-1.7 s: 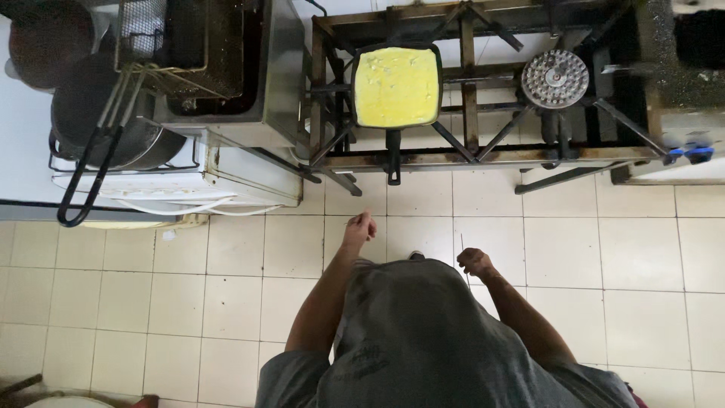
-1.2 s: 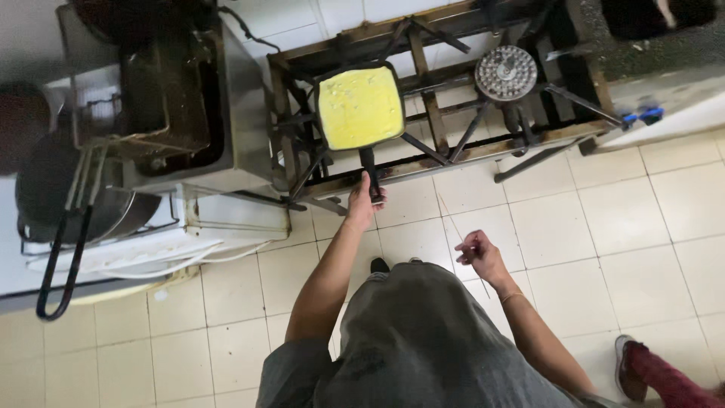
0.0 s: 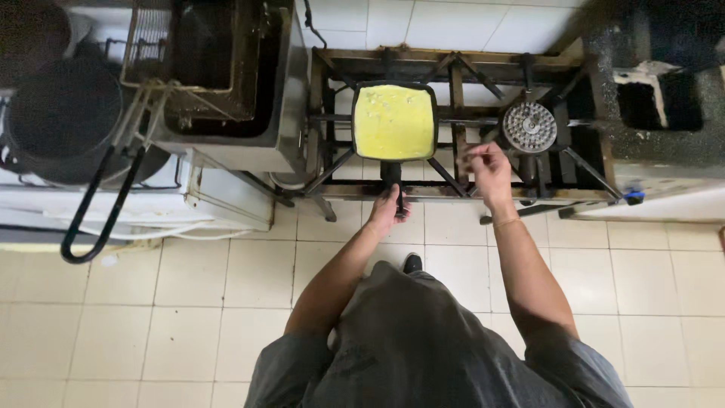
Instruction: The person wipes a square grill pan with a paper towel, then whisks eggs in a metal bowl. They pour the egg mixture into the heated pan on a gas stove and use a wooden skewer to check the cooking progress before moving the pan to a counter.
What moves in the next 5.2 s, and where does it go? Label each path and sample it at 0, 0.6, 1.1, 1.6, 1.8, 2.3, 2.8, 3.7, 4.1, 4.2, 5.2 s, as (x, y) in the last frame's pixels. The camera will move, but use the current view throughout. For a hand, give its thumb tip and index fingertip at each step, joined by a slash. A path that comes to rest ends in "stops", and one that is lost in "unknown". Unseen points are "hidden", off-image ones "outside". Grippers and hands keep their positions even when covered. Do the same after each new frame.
thin wooden skewer: (489, 159) (467, 102) (467, 89) (467, 94) (467, 93) (470, 77) (404, 54) (374, 44) (374, 51) (362, 69) (476, 150)
left hand: (403, 176)/(411, 192) (404, 180)/(412, 193) (403, 177)/(412, 192) (402, 178)/(410, 195) (401, 177)/(409, 194) (401, 178)/(409, 194) (398, 177)/(404, 193) (402, 181)/(411, 197) (401, 181)/(410, 197) (421, 207)/(405, 187) (397, 183)/(405, 200)
right hand: (470, 156)/(465, 154) (460, 100)/(458, 96) (463, 80)/(457, 82) (462, 83)/(455, 81) (465, 80)/(458, 79) (467, 70)/(467, 69) (402, 54)/(398, 55) (372, 59)/(381, 35) (367, 68)/(371, 53) (357, 85)/(356, 77) (466, 145)/(465, 144)

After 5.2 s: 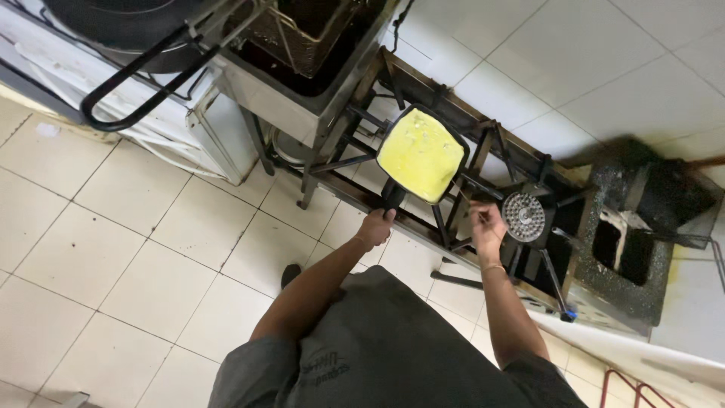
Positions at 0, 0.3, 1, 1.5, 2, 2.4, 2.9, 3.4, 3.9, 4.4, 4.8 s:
square black grill pan: (421, 155) (423, 154) (425, 154) (432, 154) (440, 160) (439, 157) (445, 162) (445, 162) (435, 159) (467, 181) (507, 361)
thin wooden skewer: (480, 213) (494, 190) (505, 190) (526, 225) (532, 284) (518, 315) hidden hidden hidden hidden hidden
square yellow omelette: (421, 155) (423, 154) (425, 154) (432, 154) (440, 160) (439, 157) (445, 162) (445, 162) (435, 159) (467, 181) (506, 362)
left hand: (399, 206)/(397, 225) (400, 206)/(398, 225) (399, 210)/(398, 228) (401, 210)/(401, 229) (406, 213)/(405, 227) (414, 210)/(407, 222) (416, 211)/(409, 223) (413, 211)/(406, 222) (399, 218)/(387, 211) (412, 230)/(404, 218) (425, 310)/(427, 302)
right hand: (474, 204)/(475, 203) (489, 181)/(493, 185) (496, 184)/(503, 188) (522, 226)/(529, 227) (542, 281)/(529, 282) (513, 302)/(509, 307) (439, 326)/(432, 326) (439, 306)/(434, 305) (431, 315)/(426, 312) (424, 369)/(418, 363) outside

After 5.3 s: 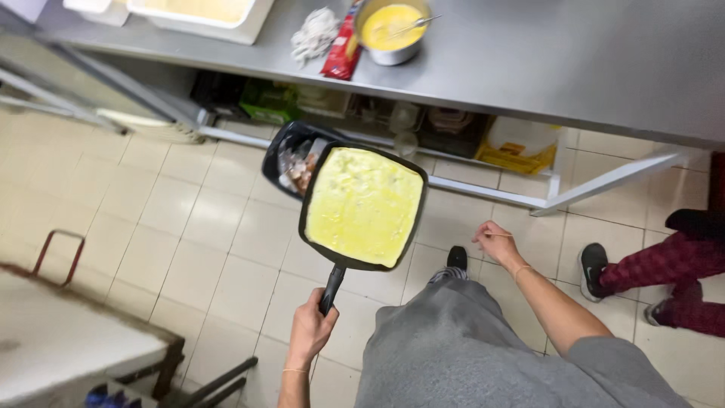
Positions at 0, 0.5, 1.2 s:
square black grill pan: (364, 206) (519, 105) (580, 93)
thin wooden skewer: (498, 235) (703, 183) outside
square yellow omelette: (364, 206) (518, 106) (578, 93)
left hand: (332, 317)/(330, 309) (429, 174)/(429, 164) (475, 91)/(482, 90)
right hand: (475, 236)/(474, 239) (687, 179)/(690, 172) outside

